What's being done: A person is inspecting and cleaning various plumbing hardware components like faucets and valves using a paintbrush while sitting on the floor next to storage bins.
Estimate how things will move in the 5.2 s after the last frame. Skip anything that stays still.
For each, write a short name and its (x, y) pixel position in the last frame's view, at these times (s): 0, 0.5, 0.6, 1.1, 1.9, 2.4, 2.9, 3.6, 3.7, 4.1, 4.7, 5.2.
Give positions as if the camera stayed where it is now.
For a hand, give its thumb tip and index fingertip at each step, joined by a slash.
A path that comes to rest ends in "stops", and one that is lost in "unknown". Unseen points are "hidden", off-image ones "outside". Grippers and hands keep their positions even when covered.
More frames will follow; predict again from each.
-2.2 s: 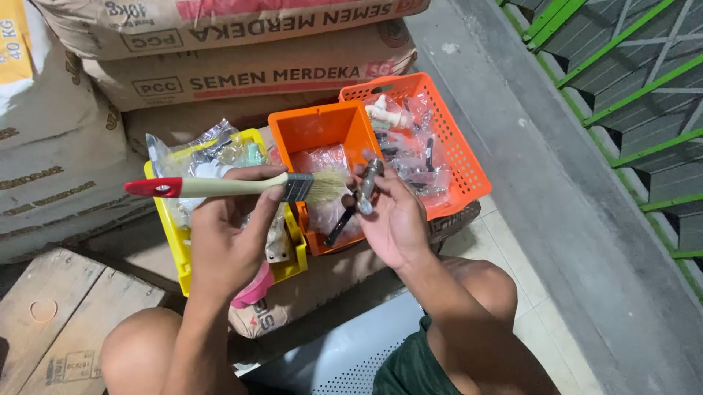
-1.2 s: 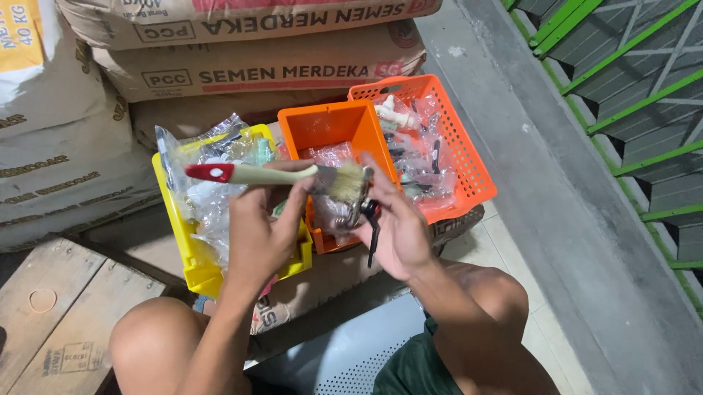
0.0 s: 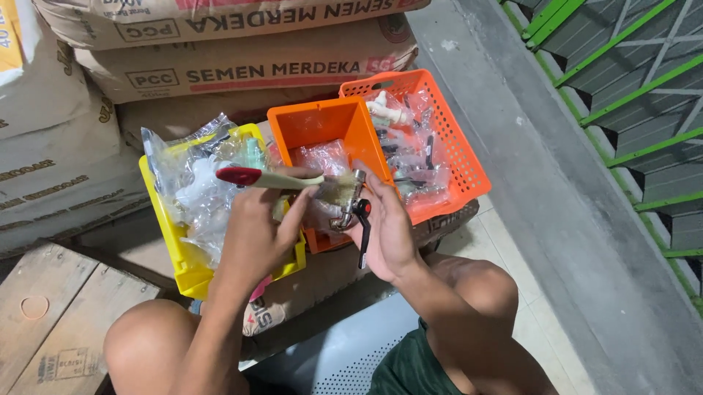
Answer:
paintbrush with red-tipped cream handle: (294, 182) (287, 183) (300, 196) (297, 191) (293, 180) (302, 191) (242, 319) outside outside outside outside outside
chrome faucet with black lever: (356, 206) (357, 199) (363, 201) (366, 203) (370, 196) (372, 205) (372, 258) outside outside outside outside outside
left hand: (309, 194)/(314, 178) (308, 194)/(311, 175) (318, 213)/(326, 195) (316, 203)/(327, 186) (314, 195)/(320, 177) (326, 204)/(334, 191) (293, 335)/(306, 300) outside outside outside outside outside
right hand: (372, 177)/(352, 159) (380, 169)/(362, 154) (382, 170)/(365, 157) (370, 181)/(364, 157) (377, 184)/(368, 147) (383, 174)/(363, 152) (399, 226)/(363, 173) outside/(365, 391) outside/(382, 366) outside/(389, 343) outside/(357, 327) outside/(351, 323)

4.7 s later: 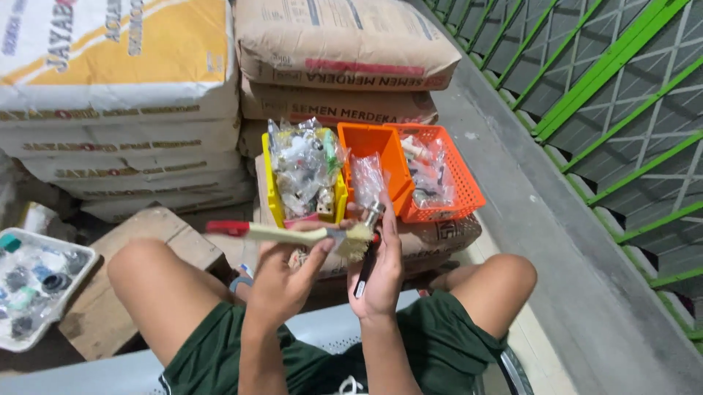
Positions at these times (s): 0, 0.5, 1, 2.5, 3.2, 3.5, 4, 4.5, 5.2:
paintbrush with red-tipped cream handle: (294, 236) (283, 225) (292, 218) (312, 225) (333, 239) (331, 237) (318, 214) (315, 219) (328, 237)
chrome faucet with black lever: (370, 239) (360, 240) (369, 237) (384, 236) (388, 229) (386, 229) (380, 240) (372, 247) (388, 230)
left hand: (330, 247)/(327, 233) (322, 226)/(325, 209) (326, 228)/(331, 217) (345, 233)/(351, 216) (359, 251)/(367, 240) (361, 252)/(368, 243) (355, 223)/(359, 240) (351, 226)/(349, 253) (353, 256)/(356, 256)
right hand: (389, 224)/(379, 189) (381, 223)/(376, 189) (387, 218)/(382, 187) (399, 227)/(404, 199) (408, 219)/(418, 195) (403, 223)/(413, 199) (395, 225)/(402, 199) (387, 231)/(395, 206) (425, 225)/(416, 196)

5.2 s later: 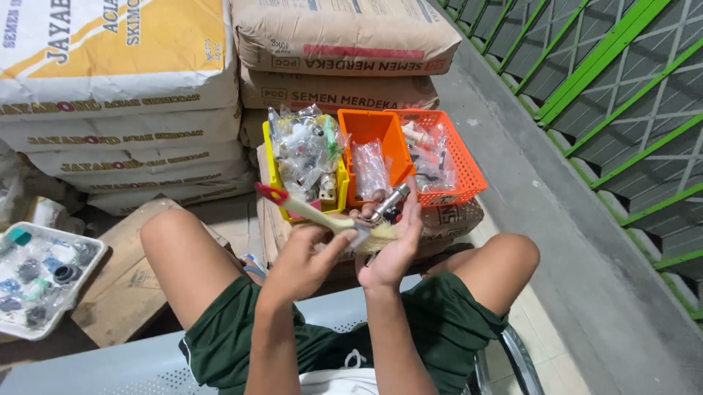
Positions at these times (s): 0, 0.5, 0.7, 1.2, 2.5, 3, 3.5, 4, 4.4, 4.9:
paintbrush with red-tipped cream handle: (324, 219) (317, 203) (322, 200) (394, 224) (370, 222) (356, 212) (383, 223) (377, 217) (390, 218) (381, 217)
chrome faucet with black lever: (384, 212) (339, 222) (336, 233) (316, 214) (318, 228) (321, 220) (322, 219) (314, 231) (317, 223) (322, 217)
left hand: (349, 238)/(353, 238) (327, 199)/(341, 193) (324, 196)/(341, 188) (280, 198)/(316, 181) (284, 197)/(338, 190) (281, 196)/(336, 189) (286, 197)/(335, 194) (283, 195)/(338, 189) (279, 198)/(327, 185) (286, 193)/(325, 170)
right hand: (421, 206)/(413, 178) (338, 235)/(335, 237) (335, 217)/(327, 227) (413, 222)/(400, 204) (322, 224)/(328, 221) (328, 228)/(328, 231) (343, 208)/(342, 188) (347, 215)/(330, 213) (365, 210)/(360, 180) (362, 211)/(359, 185)

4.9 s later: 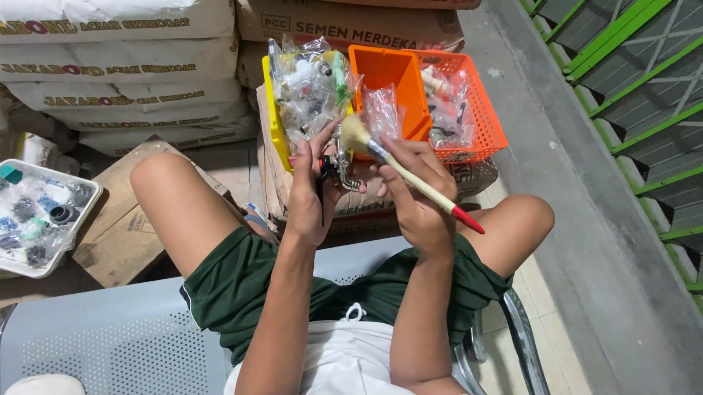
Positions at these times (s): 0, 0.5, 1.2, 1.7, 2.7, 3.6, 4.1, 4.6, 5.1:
paintbrush with red-tipped cream handle: (404, 172) (394, 188) (393, 191) (396, 188) (399, 186) (410, 194) (414, 188) (419, 187) (403, 205)
left hand: (296, 140)/(338, 117) (294, 140)/(337, 116) (282, 144)/(334, 118) (285, 142)/(335, 118) (284, 142)/(333, 118) (292, 136)/(345, 116) (299, 145)/(350, 123) (293, 143)/(343, 115) (283, 150)/(334, 121)
right hand: (383, 165)/(382, 135) (366, 185)/(360, 161) (364, 187)/(356, 166) (372, 180)/(361, 161) (366, 184)/(366, 154) (382, 192)/(389, 168) (390, 179)/(383, 163) (399, 180)/(389, 165) (371, 198)/(362, 182)

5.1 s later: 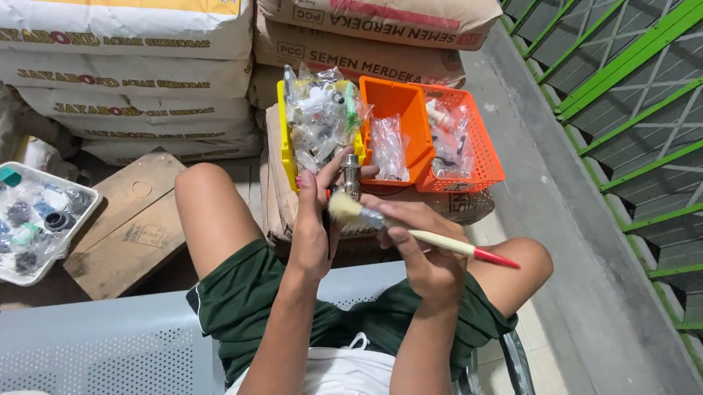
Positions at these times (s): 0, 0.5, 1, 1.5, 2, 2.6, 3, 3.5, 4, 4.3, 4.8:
paintbrush with red-tipped cream handle: (417, 234) (418, 224) (441, 217) (460, 226) (440, 217) (469, 219) (449, 222) (438, 225) (426, 224) (425, 224) (431, 216)
chrome faucet with black lever: (346, 189) (346, 192) (354, 188) (343, 184) (361, 201) (365, 208) (352, 195) (344, 196) (338, 193) (340, 193) (348, 188)
left hand: (302, 172)/(349, 147) (304, 172)/(350, 149) (348, 186)/(361, 170) (322, 174)/(350, 182) (346, 174)/(370, 182) (351, 183)/(373, 198) (340, 178)/(363, 182) (335, 176)/(358, 176) (325, 167)/(364, 160) (332, 178)/(357, 166) (334, 164)/(382, 172)
right hand: (388, 225)/(378, 208) (396, 217)/(382, 202) (421, 207)/(407, 194) (452, 218)/(430, 208) (427, 210)/(418, 192) (469, 213)/(453, 189) (434, 210)/(413, 198) (423, 217)/(402, 206) (401, 217)/(388, 203) (401, 214)/(388, 200) (410, 207)/(398, 191)

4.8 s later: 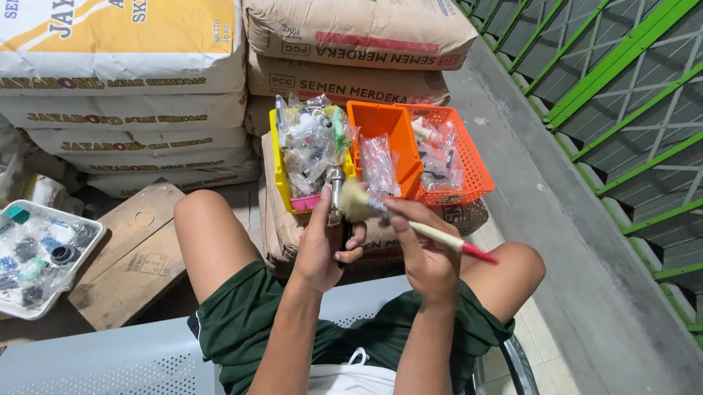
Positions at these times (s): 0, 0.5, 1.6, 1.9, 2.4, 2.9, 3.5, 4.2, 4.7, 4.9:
paintbrush with red-tipped cream handle: (413, 225) (409, 226) (403, 237) (403, 243) (402, 248) (425, 251) (414, 235) (416, 223) (451, 224) (429, 226)
chrome faucet with black lever: (336, 203) (343, 210) (331, 206) (330, 204) (329, 204) (307, 202) (333, 210) (327, 207) (336, 209) (342, 209)
left hand: (321, 181)/(369, 186) (330, 184)/(377, 194) (310, 185)/(367, 188) (310, 184)/(364, 184) (307, 181)/(359, 182) (288, 188)/(312, 187) (326, 193)/(360, 181) (317, 195)/(336, 188) (328, 202)/(355, 187) (346, 200)/(358, 177)
right hand: (392, 218)/(381, 203) (392, 214)/(381, 199) (379, 228)/(365, 212) (375, 237)/(362, 225) (382, 240)/(361, 229) (414, 248)/(384, 240) (396, 226)/(375, 216) (397, 213)/(379, 204) (462, 219)/(447, 185) (425, 220)/(408, 188)

